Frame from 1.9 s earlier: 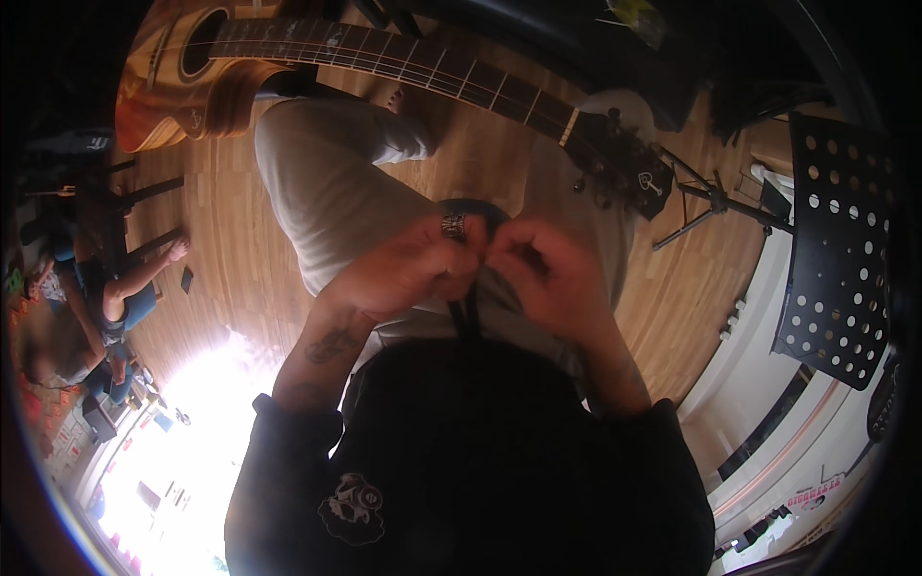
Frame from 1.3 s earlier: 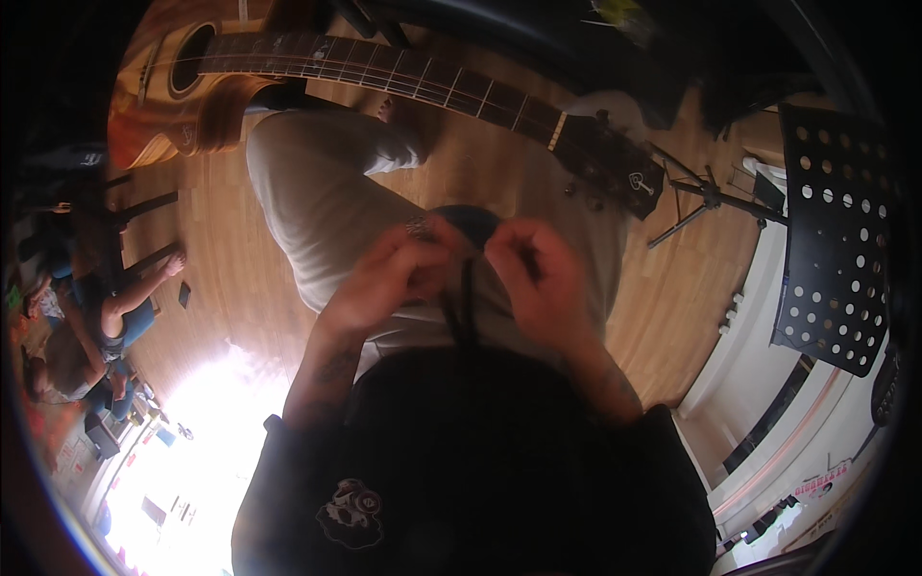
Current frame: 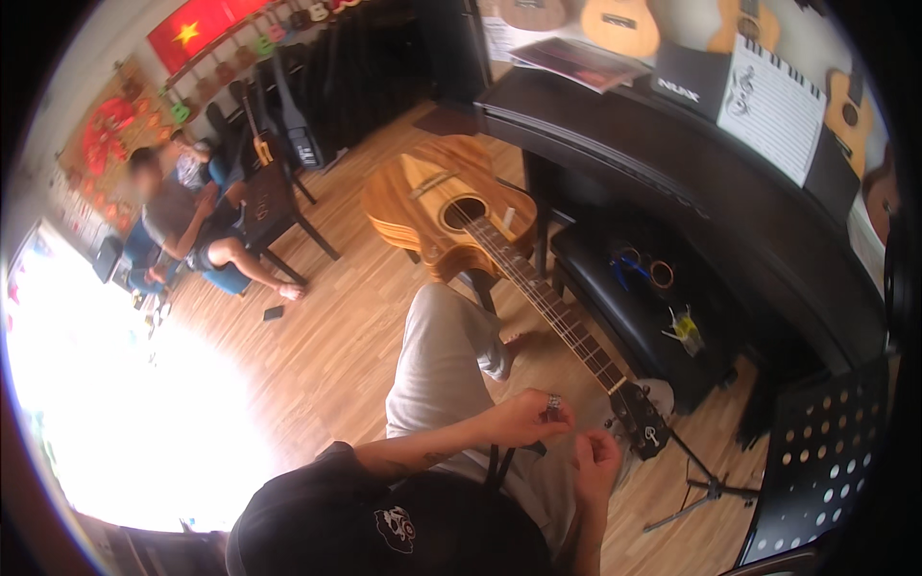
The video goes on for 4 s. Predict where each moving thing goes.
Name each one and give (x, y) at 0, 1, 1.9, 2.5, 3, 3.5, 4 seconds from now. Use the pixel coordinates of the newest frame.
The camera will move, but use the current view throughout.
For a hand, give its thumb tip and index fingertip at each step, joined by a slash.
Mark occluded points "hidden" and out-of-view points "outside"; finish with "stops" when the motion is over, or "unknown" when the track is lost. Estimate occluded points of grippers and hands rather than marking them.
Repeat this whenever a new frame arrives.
thin bronze guitar string: (575, 429) (534, 417) (566, 460) (529, 477) (476, 418) (464, 388) (509, 390)
left hand: (562, 429)/(563, 426) (518, 419)/(517, 415) (422, 408)/(424, 409) (383, 382)/(383, 387) (390, 340)/(402, 331) (421, 359)/(440, 348) (494, 392)/(515, 365)
right hand: (578, 439)/(579, 438) (535, 418)/(538, 419) unknown

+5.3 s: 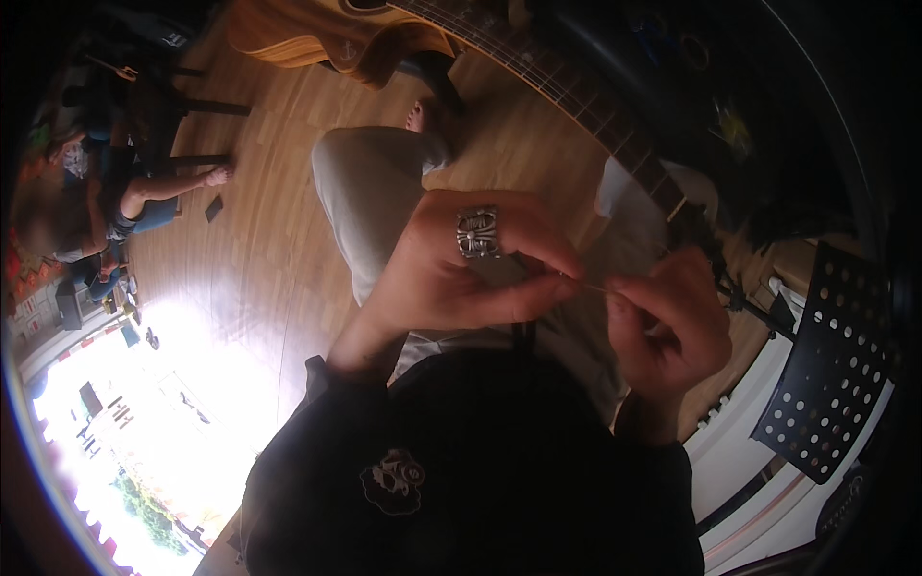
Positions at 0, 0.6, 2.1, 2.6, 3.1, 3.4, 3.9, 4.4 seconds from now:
thin bronze guitar string: (594, 287) (562, 259) hidden (568, 190) (571, 194) (566, 192) (556, 193) (555, 195)
left hand: (561, 285)/(567, 270) (537, 265)/(539, 254) (800, 269)/(809, 262) (692, 79)/(696, 77) (685, 80)/(686, 77) (684, 78)/(688, 79) (698, 83)/(703, 83) (485, 175)/(490, 171)
right hand: (605, 288)/(615, 277) (577, 268)/(589, 258) (568, 218)/(565, 205) (582, 203)/(567, 201) (586, 206)/(568, 206) (580, 206)/(564, 205) (569, 207)/(560, 208) (559, 197)/(556, 198)

